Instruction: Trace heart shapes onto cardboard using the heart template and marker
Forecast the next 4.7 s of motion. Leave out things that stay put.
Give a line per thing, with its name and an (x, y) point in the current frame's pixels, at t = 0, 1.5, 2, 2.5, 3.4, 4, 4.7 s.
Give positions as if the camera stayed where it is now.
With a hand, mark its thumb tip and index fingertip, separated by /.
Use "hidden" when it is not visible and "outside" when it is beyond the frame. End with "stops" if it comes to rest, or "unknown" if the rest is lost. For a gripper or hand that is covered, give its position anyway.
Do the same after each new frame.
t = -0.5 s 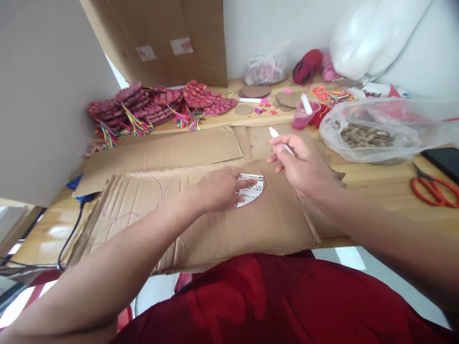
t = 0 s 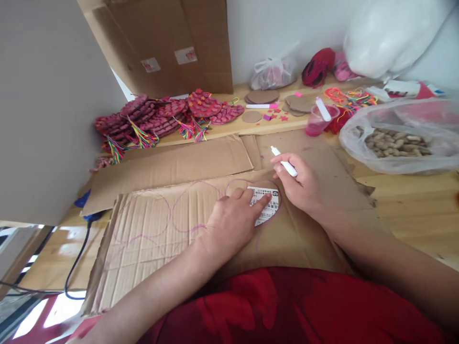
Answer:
heart-shaped cardboard template: (255, 202) (190, 177) (148, 236) (222, 222) (271, 202) (257, 200) (115, 239)
white marker: (284, 161) (304, 150) (302, 147) (298, 156) (292, 162) (296, 154) (298, 150)
cardboard sheet with traced hearts: (212, 244) (212, 244) (212, 244) (212, 244) (212, 244) (212, 244) (232, 231)
left hand: (251, 210)/(267, 195) (176, 194)/(155, 184) (124, 266)/(123, 272) (208, 267)/(212, 252) (247, 223)/(233, 200) (246, 222)/(238, 209) (67, 242)/(81, 247)
right hand: (278, 166)/(272, 163) (293, 154)/(283, 156) (292, 155)/(285, 159) (290, 164)/(279, 170) (284, 173)/(284, 184) (289, 160)/(283, 169) (285, 164)/(281, 161)

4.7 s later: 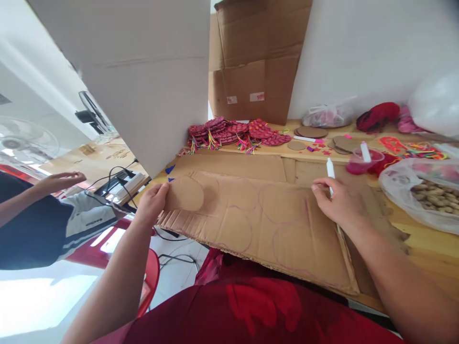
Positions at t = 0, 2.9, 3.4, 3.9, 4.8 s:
heart-shaped cardboard template: (186, 194) hidden (234, 97) (237, 117) (242, 160)
white marker: (331, 178) (309, 185) (310, 188) (310, 187) (336, 174)
cardboard sheet with traced hearts: (255, 225) hidden (269, 89) (273, 100) (284, 126)
right hand: (315, 186)/(313, 184) (306, 191)/(295, 192) (303, 192)/(294, 194) (304, 190)/(295, 193) (325, 182)/(314, 178)

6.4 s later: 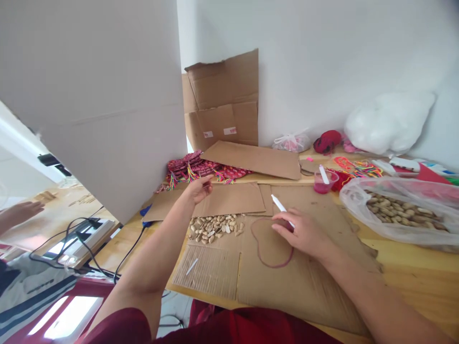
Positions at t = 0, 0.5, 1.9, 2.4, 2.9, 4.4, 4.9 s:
heart-shaped cardboard template: (272, 242) (272, 244) (272, 241) (277, 234) (284, 225) (328, 275) (257, 264)
white marker: (283, 210) (279, 215) (279, 208) (291, 209) (299, 201) (348, 245) (266, 256)
long blank cardboard sheet: (212, 201) (207, 200) (217, 202) (216, 202) (216, 199) (301, 289) (300, 275)
right hand: (276, 224)/(274, 221) (271, 247)/(266, 220) (269, 248)/(267, 212) (275, 224)/(276, 210) (284, 211)/(286, 203) (329, 251)/(329, 240) (255, 272)/(241, 273)

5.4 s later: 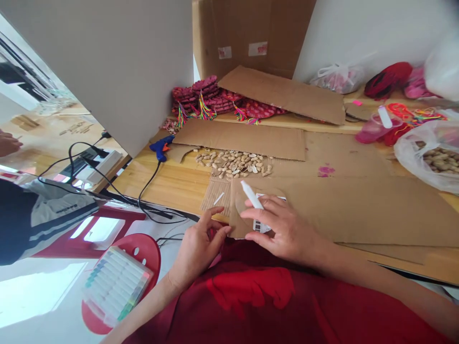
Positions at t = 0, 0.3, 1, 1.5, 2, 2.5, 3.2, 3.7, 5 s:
heart-shaped cardboard template: (263, 212) (262, 209) (265, 207) (263, 199) (264, 199) (265, 197) (264, 197) (266, 196) (252, 207)
white marker: (255, 203) (300, 188) (289, 188) (290, 177) (295, 176) (295, 177) (296, 176) (295, 175) (307, 203)
left hand: (229, 226)/(223, 210) (237, 230)/(226, 204) (243, 231)/(236, 204) (238, 220)/(234, 195) (245, 215)/(237, 192) (243, 214)/(237, 192) (238, 206)/(232, 185) (250, 228)/(245, 191) (244, 197)/(243, 178)
right hand: (250, 231)/(245, 216) (282, 227)/(281, 195) (278, 222)/(274, 196) (278, 212)/(272, 186) (286, 207)/(279, 183) (287, 205)/(279, 182) (287, 204)/(280, 180) (285, 203)/(278, 180) (295, 227)/(295, 220)

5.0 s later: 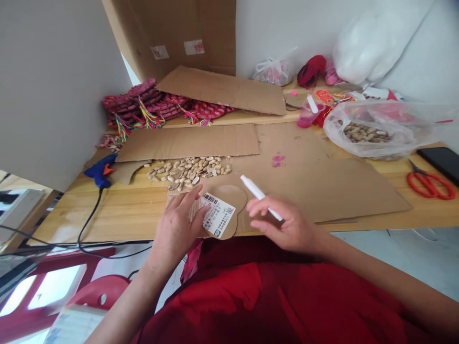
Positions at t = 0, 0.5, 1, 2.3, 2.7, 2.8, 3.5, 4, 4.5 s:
heart-shaped cardboard template: (216, 213) (225, 213) (225, 210) (224, 207) (224, 209) (224, 208) stops
white marker: (261, 197) (254, 187) (251, 187) (241, 188) (239, 191) (238, 187) (233, 190) (234, 185) (239, 187)
left hand: (205, 205)/(202, 185) (233, 234)/(221, 190) (220, 237)/(209, 191) (213, 230)/(204, 194) (183, 205)/(181, 189) (181, 194)/(179, 177) (297, 117)/(290, 123) (252, 99)/(245, 86) (191, 215)/(190, 199)
right hand: (255, 223)/(253, 217) (250, 213)/(242, 201) (247, 214)/(238, 201) (236, 219)/(229, 202) (237, 220)/(230, 202) (236, 224)/(229, 203) (234, 234)/(229, 207) (235, 227)/(228, 203) (237, 219)/(231, 203)

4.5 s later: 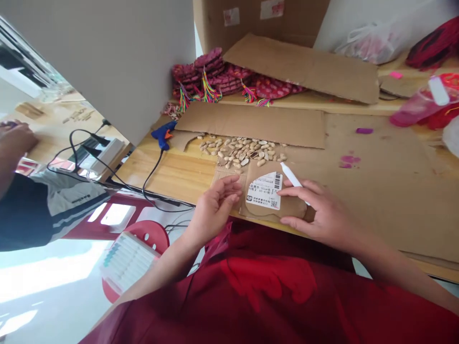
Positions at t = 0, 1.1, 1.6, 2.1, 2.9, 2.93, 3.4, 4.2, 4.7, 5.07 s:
heart-shaped cardboard template: (273, 197) (274, 198) (277, 199) (276, 192) (282, 197) (283, 196) (286, 198) (273, 199) stops
white marker: (295, 182) (298, 183) (296, 184) (298, 174) (316, 184) (317, 184) (321, 184) (300, 184) (295, 184) (295, 184)
left hand: (239, 196)/(240, 179) (263, 162)/(277, 162) (265, 203)/(264, 176) (266, 214)/(265, 174) (239, 199)/(241, 186) (239, 202)/(241, 189) (251, 196)/(248, 200) (241, 185)/(240, 190) (240, 199)/(248, 191) (245, 203)/(252, 194)
right hand: (283, 213)/(279, 196) (287, 216)/(281, 195) (289, 221)/(283, 199) (288, 208)/(283, 186) (293, 219)/(293, 190) (293, 219)/(295, 189) (300, 216)/(300, 190) (284, 217)/(280, 192) (280, 217)/(276, 194) (279, 218)/(276, 194)

